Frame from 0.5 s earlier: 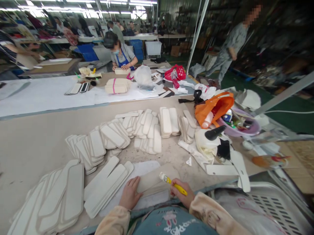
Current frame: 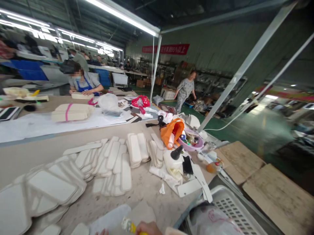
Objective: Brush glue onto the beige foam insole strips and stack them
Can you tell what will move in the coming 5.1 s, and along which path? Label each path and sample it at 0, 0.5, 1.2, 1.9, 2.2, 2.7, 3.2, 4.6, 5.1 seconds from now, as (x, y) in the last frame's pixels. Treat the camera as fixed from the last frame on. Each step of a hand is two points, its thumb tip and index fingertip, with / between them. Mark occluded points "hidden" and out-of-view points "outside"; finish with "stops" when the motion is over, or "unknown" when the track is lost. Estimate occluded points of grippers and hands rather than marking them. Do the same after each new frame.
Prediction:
yellow-handled glue brush: (133, 228) (149, 226) outside (140, 234) (157, 222) outside outside outside outside
right hand: outside (148, 230)/(146, 234) outside outside (153, 222)/(155, 230) outside outside outside outside

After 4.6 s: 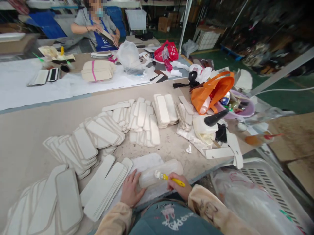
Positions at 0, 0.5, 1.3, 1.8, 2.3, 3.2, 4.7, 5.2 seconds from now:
yellow-handled glue brush: (170, 178) (160, 178) (165, 178) (187, 172) (190, 173) (193, 179) (182, 165) (180, 163)
white foam strip: (104, 189) (104, 189) (104, 189) (104, 189) (104, 189) (109, 185) (159, 175) (160, 174)
left hand: (144, 187)/(141, 174) (145, 186)/(141, 174) (144, 185)/(141, 173) (143, 185)/(141, 173) (144, 190)/(141, 175) (105, 187)/(103, 182) (141, 180)/(138, 176) (141, 179)/(139, 177)
right hand: (169, 180)/(170, 185) (156, 181)/(157, 183) (162, 180)/(162, 181) (184, 172)/(184, 176) (188, 172)/(186, 173) (189, 179)/(188, 181) (178, 167)/(180, 169) (178, 166)/(179, 168)

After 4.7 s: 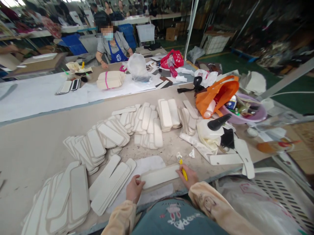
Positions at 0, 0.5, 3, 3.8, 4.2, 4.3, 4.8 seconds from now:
yellow-handled glue brush: (183, 168) (181, 167) (193, 159) (191, 161) (188, 159) stops
white foam strip: (159, 176) (160, 175) (158, 160) (161, 165) (159, 163) (159, 163) (156, 160)
left hand: (142, 181)/(140, 177) (143, 180)/(141, 177) (132, 146)/(135, 143) (133, 149)/(130, 147) (139, 154)/(136, 151) (139, 154)/(137, 149) (139, 153)/(135, 144)
right hand: (178, 169)/(180, 172) (179, 169)/(179, 172) (184, 165)/(189, 163) (183, 168)/(189, 164) (181, 167)/(188, 162) (181, 167)/(187, 162) (183, 166)/(188, 162)

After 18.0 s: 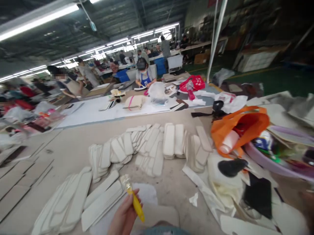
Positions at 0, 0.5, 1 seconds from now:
yellow-handled glue brush: (133, 198) (147, 214) (142, 214)
left hand: (134, 195)/(137, 191) (144, 215)/(152, 211) (136, 226)/outside

